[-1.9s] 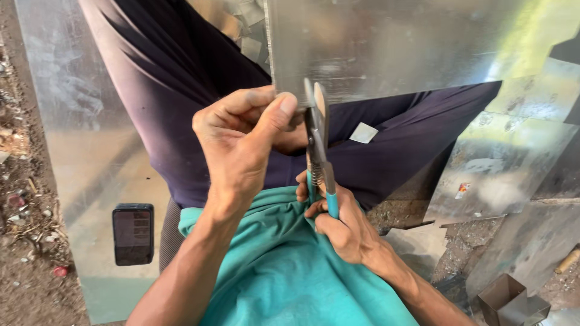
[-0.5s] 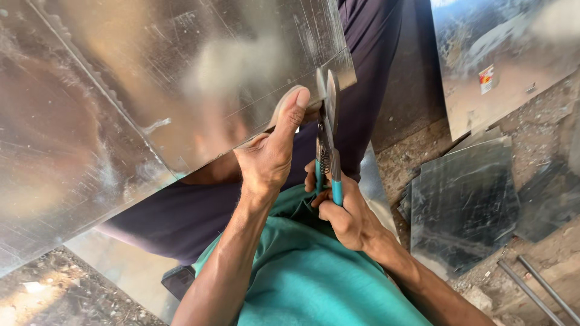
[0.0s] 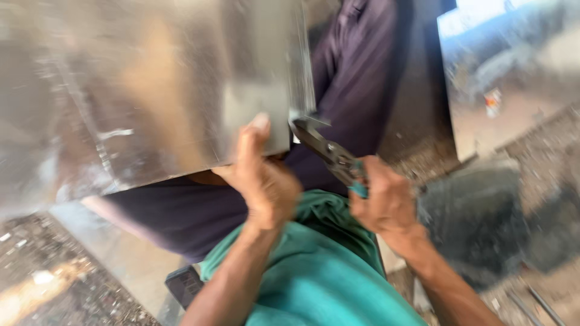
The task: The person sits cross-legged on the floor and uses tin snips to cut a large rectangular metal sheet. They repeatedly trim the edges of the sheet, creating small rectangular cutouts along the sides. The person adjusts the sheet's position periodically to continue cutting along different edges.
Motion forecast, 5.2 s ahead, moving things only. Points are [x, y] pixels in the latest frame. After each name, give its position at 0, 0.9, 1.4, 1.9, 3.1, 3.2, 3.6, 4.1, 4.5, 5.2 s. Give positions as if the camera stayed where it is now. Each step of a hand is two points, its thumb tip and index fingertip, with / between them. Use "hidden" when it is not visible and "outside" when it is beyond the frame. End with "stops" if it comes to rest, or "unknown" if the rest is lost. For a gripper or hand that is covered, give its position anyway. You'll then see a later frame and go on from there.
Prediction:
tin snips with teal handles: [333, 156] [342, 168] [342, 168] [346, 183] [300, 194] [279, 197] [173, 208] [177, 178] [278, 192] [371, 144]
large metal sheet: [150, 95] [334, 14] [478, 191] [471, 221] stops
large metal sheet: hidden hidden hidden hidden [113, 4] [141, 32] [149, 47] [128, 48] [179, 63] [201, 80]
left hand: [271, 96]/[274, 90] [348, 126]/[341, 106] [390, 236]/[387, 222] [132, 28]/outside [24, 167]/[12, 169] [111, 183]/[109, 177] [140, 167]/[148, 155] [124, 153]/[129, 150] [144, 118]/[180, 149] [324, 119]/[286, 88]
right hand: [359, 185]/[362, 173] [407, 134]/[395, 118] [437, 247]/[436, 241] [364, 208]/[376, 184] [325, 203]/[315, 200] [321, 207]/[313, 204] [281, 240]/[252, 203] [284, 213]/[278, 206] [346, 222]/[317, 194] [352, 209]/[341, 193]

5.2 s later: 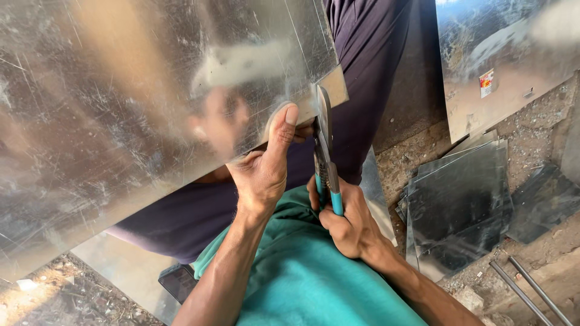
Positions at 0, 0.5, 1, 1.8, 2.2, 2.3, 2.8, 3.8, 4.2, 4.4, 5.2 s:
tin snips with teal handles: [325, 152] [336, 179] [265, 198] [207, 183] [287, 192] [318, 170] [332, 149] [328, 171] [267, 192] [229, 196] [221, 155]
large metal sheet: [154, 100] [103, 125] [224, 50] [195, 65] [179, 79] [132, 94] [164, 96] [103, 97] [219, 11] [214, 14] [220, 21]
left hand: [286, 127]/[246, 99] [290, 123]/[289, 111] [160, 181]/[168, 169] [139, 144]/[156, 145] [182, 124]/[208, 157] [247, 125]/[251, 143] [300, 120]/[301, 106] outside [160, 127]/[172, 122] [167, 149]/[173, 136] [106, 44]/[137, 87]
right hand: [325, 214]/[314, 199] [342, 191]/[344, 186] [325, 233]/[308, 216] [287, 218]/[285, 215] [334, 222]/[309, 198] [338, 221]/[316, 190] [334, 220]/[317, 191] [345, 200]/[342, 199] [321, 222]/[305, 208] [304, 231]/[279, 207] [293, 192]/[292, 190]

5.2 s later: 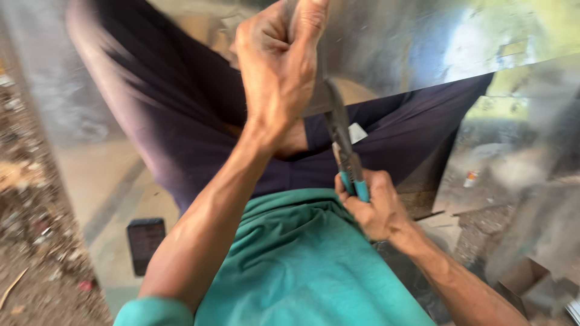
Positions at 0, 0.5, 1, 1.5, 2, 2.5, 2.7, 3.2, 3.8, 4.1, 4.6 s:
tin snips with teal handles: [344, 147] [351, 163] [371, 160] [383, 171] [349, 164] [321, 149] [323, 147] [348, 167] [382, 159] [372, 161] [352, 173]
large metal sheet: [435, 43] [233, 55] [292, 44] [227, 40] [374, 26] [388, 24] [387, 23] [352, 37] [289, 45] [307, 46] outside
left hand: [314, 5]/[297, 52] [353, 108]/[344, 99] [383, 126]/[353, 85] [378, 122]/[359, 100] [223, 105]/[231, 97] [279, 104]/[277, 101] [277, 112]/[276, 110] [282, 38]/[284, 85] [381, 121]/[363, 94] [395, 118]/[373, 93] [395, 130]/[385, 108]
right hand: [349, 200]/[343, 197] [349, 224]/[335, 189] [365, 212]/[357, 199] [378, 198]/[373, 195] [355, 216]/[347, 207] [330, 212]/[307, 179] [336, 207]/[320, 187] [367, 208]/[348, 194] [375, 215]/[364, 190] [371, 205]/[365, 197] [358, 208]/[364, 193]

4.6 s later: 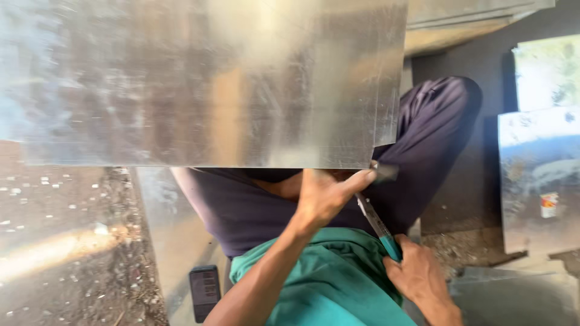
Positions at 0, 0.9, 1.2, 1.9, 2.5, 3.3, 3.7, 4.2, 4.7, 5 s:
tin snips with teal handles: [375, 222] [344, 230] [344, 230] [344, 230] [325, 225] [248, 187] [256, 181] [299, 203] [352, 192] [353, 187]
large metal sheet: [204, 81] [540, 265] [529, 305] stops
large metal sheet: hidden hidden hidden hidden [234, 70] [214, 75] [203, 77] [188, 113] [231, 128] [233, 127]
left hand: [360, 176]/[348, 160] outside outside [186, 35]/[149, 3] [99, 146]/[117, 149] [185, 164]/[191, 160] [179, 165]/[186, 162] [159, 148]/[192, 168] [326, 147]/[323, 140] [329, 143]/[326, 136]
right hand: [386, 257]/[392, 241] outside [473, 312]/[475, 311] [417, 221]/[428, 216] [343, 245]/[356, 252] [270, 245]/[257, 221] [278, 229]/[273, 223] [330, 245]/[310, 223] [346, 256]/[335, 217] [350, 247]/[341, 235]

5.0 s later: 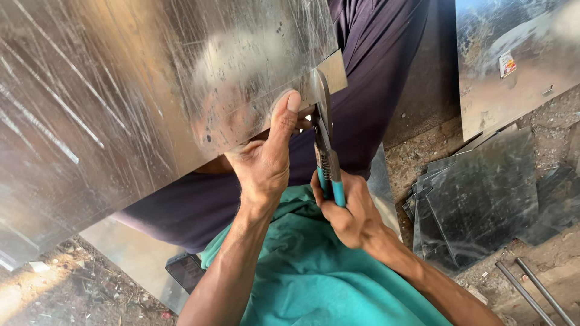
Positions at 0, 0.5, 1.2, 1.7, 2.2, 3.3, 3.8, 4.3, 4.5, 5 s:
tin snips with teal handles: [325, 140] [368, 151] [280, 178] [251, 155] [298, 166] [332, 125] [321, 141] [282, 162] [232, 168] [208, 145]
large metal sheet: [154, 95] [117, 89] [193, 20] [182, 30] [190, 45] [118, 75] [58, 86] [145, 4] [118, 12] [100, 23]
left hand: [294, 98]/[288, 87] [313, 98]/[290, 70] [165, 161]/[167, 155] [169, 160]/[169, 153] [88, 93]/[145, 125] [262, 71]/[252, 62] [153, 161]/[140, 147] [79, 157]/[98, 143] [101, 149]/[113, 138] [100, 145]/[112, 138]
right hand: [328, 205]/[317, 192] [351, 186]/[349, 181] [309, 238]/[283, 207] [283, 218]/[269, 199] [327, 215]/[310, 194] [351, 150]/[355, 150] [343, 180]/[343, 170] [301, 217]/[277, 191] [263, 231]/[236, 196] [241, 208]/[227, 188]

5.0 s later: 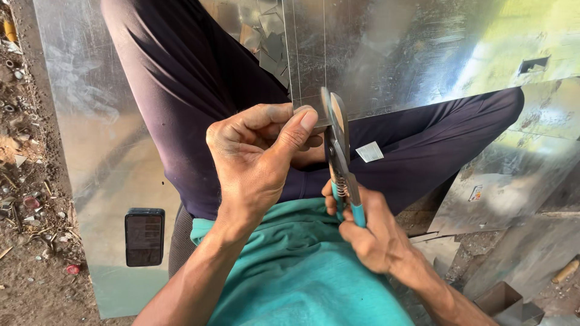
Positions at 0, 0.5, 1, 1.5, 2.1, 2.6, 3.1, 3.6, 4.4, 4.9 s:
tin snips with teal handles: [340, 158] [371, 184] [407, 200] [407, 189] [375, 191] [380, 177] [376, 174] [396, 207] [419, 204] [418, 180]
large metal sheet: [426, 53] [475, 90] [362, 85] [410, 83] [325, 58] [512, 98] [495, 97] [411, 77] [425, 65] [388, 59]
left hand: [304, 123]/[305, 119] [346, 62]/[345, 69] [431, 156]/[415, 132] [468, 133]/[445, 116] [246, 113]/[245, 73] [365, 133]/[364, 123] [376, 127]/[371, 121] [379, 102]/[372, 143] [456, 145]/[446, 145] [443, 145]/[432, 116]
right hand: [347, 227]/[331, 201] [390, 240]/[369, 217] [386, 255]/[376, 216] [406, 224]/[407, 219] [379, 232]/[374, 232] [373, 241]/[353, 204] [376, 231]/[366, 222] [410, 257]/[385, 223] [395, 246]/[387, 209] [398, 230]/[390, 202]

